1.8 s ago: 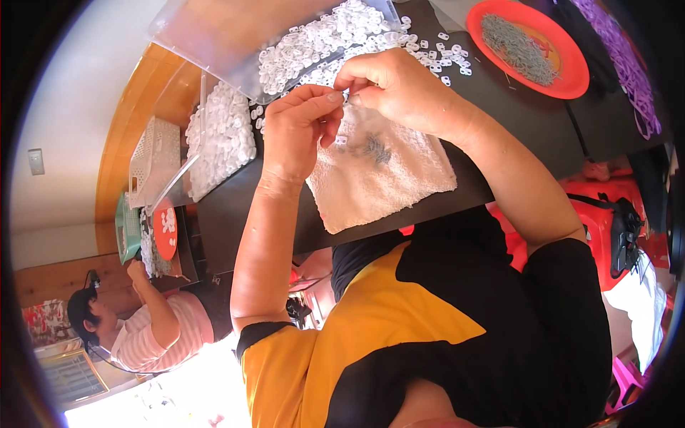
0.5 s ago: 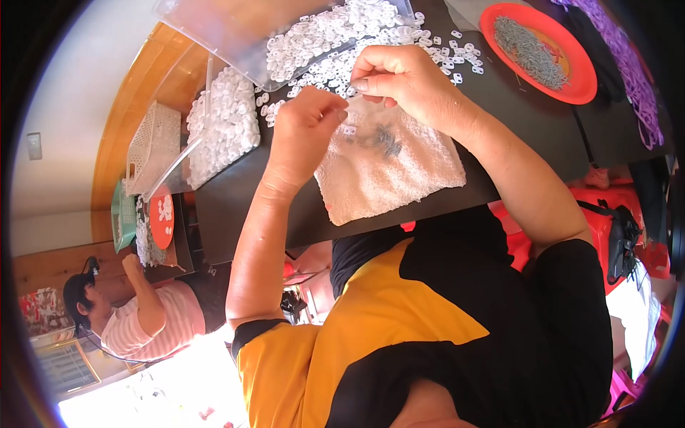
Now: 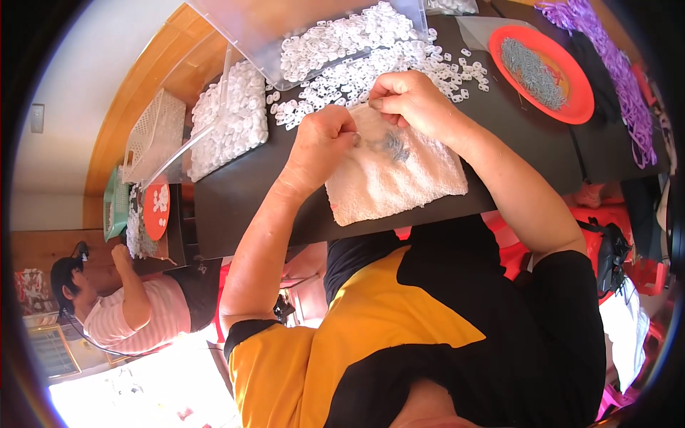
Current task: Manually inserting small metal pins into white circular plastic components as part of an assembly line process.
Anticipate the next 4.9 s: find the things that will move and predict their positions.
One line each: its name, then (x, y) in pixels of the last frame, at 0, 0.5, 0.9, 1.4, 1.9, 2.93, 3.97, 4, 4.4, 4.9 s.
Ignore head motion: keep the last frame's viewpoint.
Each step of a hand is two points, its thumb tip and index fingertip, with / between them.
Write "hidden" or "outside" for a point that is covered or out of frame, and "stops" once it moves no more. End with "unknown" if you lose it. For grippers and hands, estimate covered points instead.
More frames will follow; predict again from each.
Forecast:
white oval plastic component: (356, 139) (373, 95) (368, 102) (369, 106) (368, 104) (370, 107) (371, 124) (371, 124) (373, 115) (375, 103)
left hand: (354, 137)/(351, 133) (365, 95)/(364, 93) (367, 105)/(366, 101) (369, 109)/(369, 105) (367, 107)/(368, 104) (370, 110)/(370, 106) (364, 116)/(364, 105) (365, 118)/(365, 105) (375, 131)/(372, 122) (371, 107)/(367, 100)
right hand: (373, 104)/(373, 109) (379, 87)/(380, 93) (390, 102)/(382, 100) (389, 103)/(383, 101) (388, 104)/(382, 101) (391, 104)/(382, 100) (389, 98)/(383, 94) (389, 97)/(383, 93) (391, 99)/(383, 95) (379, 95)/(376, 96)

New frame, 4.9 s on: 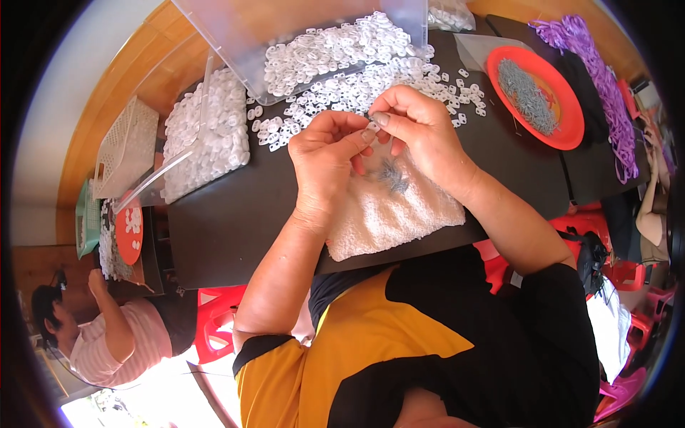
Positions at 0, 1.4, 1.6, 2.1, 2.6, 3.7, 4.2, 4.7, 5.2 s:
white oval plastic component: (374, 126) (363, 127) (364, 128) (362, 128) (362, 130) (363, 137) (365, 126) stops
small metal pin: (369, 117) (367, 122) (368, 124) (366, 126) (367, 128) (368, 136) (370, 125) stops
left hand: (368, 131)/(364, 123) (363, 130)/(362, 130) (363, 131)/(363, 130) (361, 132)/(360, 130) (362, 134)/(360, 133) (362, 141)/(361, 139) (361, 127)/(360, 123) (363, 135)/(362, 138) (364, 132)/(364, 136)
right hand: (378, 118)/(374, 119) (388, 123)/(377, 117) (386, 128)/(378, 120) (384, 129)/(374, 122) (386, 130)/(377, 125) (376, 150)/(377, 137) (388, 128)/(381, 121) (379, 141)/(379, 131) (377, 139)/(379, 131)

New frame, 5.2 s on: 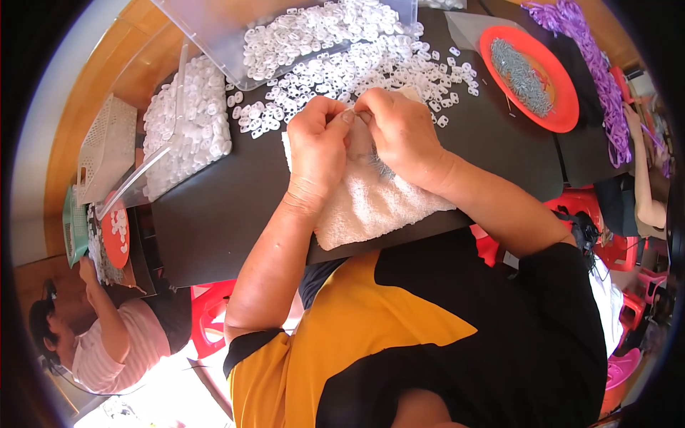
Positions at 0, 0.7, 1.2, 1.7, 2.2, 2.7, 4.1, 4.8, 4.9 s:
white oval plastic component: (350, 109) (346, 104) (344, 102) (342, 104) (339, 98) (344, 101) (349, 106) stops
white oval plastic component: hidden hidden (411, 69) (385, 108) stops
left hand: (348, 113)/(349, 118) (344, 110)/(345, 115) (338, 107)/(341, 112) (339, 107)/(340, 109) (334, 99)/(335, 102) (341, 106)/(343, 107) (348, 109)/(350, 114) (353, 111)/(352, 119) (356, 114)/(354, 119)
right hand: (363, 121)/(365, 112) (430, 65)/(425, 59) (418, 69)/(411, 64) (404, 84)/(399, 80) (383, 119)/(377, 111) (374, 110)/(368, 105) (372, 110)/(362, 103) (374, 114)/(366, 104) (373, 116)/(367, 106)

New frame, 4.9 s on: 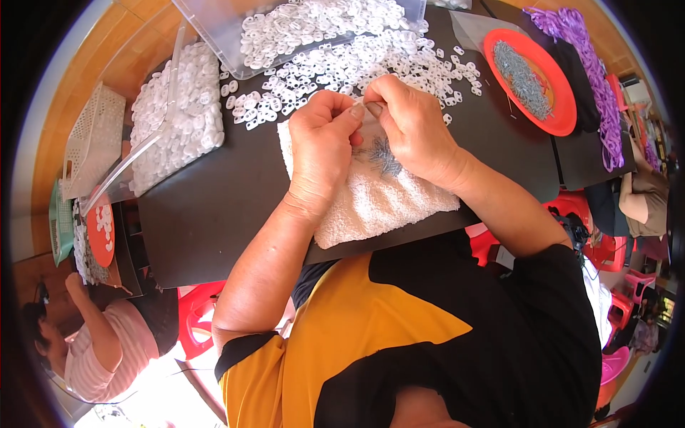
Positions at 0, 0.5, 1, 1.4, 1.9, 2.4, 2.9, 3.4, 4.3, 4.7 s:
white oval plastic component: (359, 103) (357, 100) (351, 95) (355, 98) (358, 100) (367, 101) (371, 113) (370, 107) (374, 120) (372, 123)
white oval plastic component: (392, 104) (392, 104) (371, 116) (379, 90) (370, 93) (372, 92) (374, 106) (371, 103) (376, 114) (373, 119)
left hand: (361, 108)/(360, 113) (355, 102)/(358, 110) (346, 98)/(349, 102) (352, 101)/(354, 104) (354, 106)/(356, 107) (371, 105)/(361, 95) (381, 125)/(365, 98) (378, 123)/(367, 94) (389, 134)/(369, 104) (396, 140)/(371, 113)
right hand: (378, 111)/(373, 100) (382, 91)/(379, 93) (374, 115)/(382, 107) (382, 89)/(381, 86) (375, 95)/(374, 92) (384, 88)/(374, 83) (382, 87)/(381, 101) (381, 96)/(383, 113) (380, 101)/(386, 123) (378, 109)/(382, 132)

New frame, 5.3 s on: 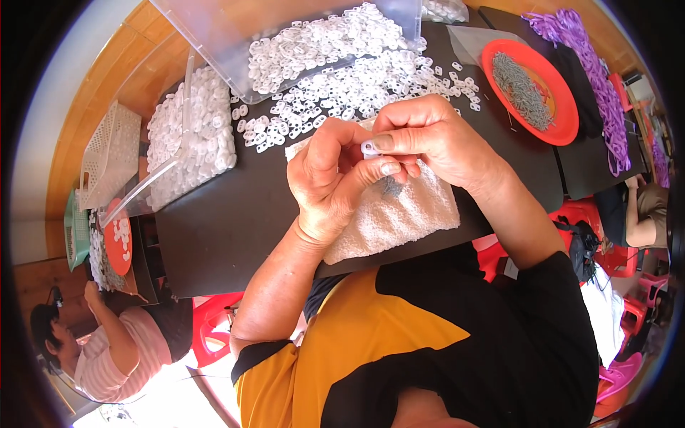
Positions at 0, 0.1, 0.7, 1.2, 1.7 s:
white oval plastic component: (369, 151) (370, 154) (371, 144) (369, 140) (341, 121)
white oval plastic component: (369, 148) (370, 151) (370, 141) (369, 137) (339, 119)
left hand: (390, 160)/(370, 147) (390, 162)/(371, 150) (391, 154)/(373, 135) (381, 147)/(365, 136) (349, 125)/(332, 113)
right hand: (375, 138)/(385, 159) (373, 140)/(384, 160) (380, 129)/(383, 151) (376, 129)/(379, 144) outside

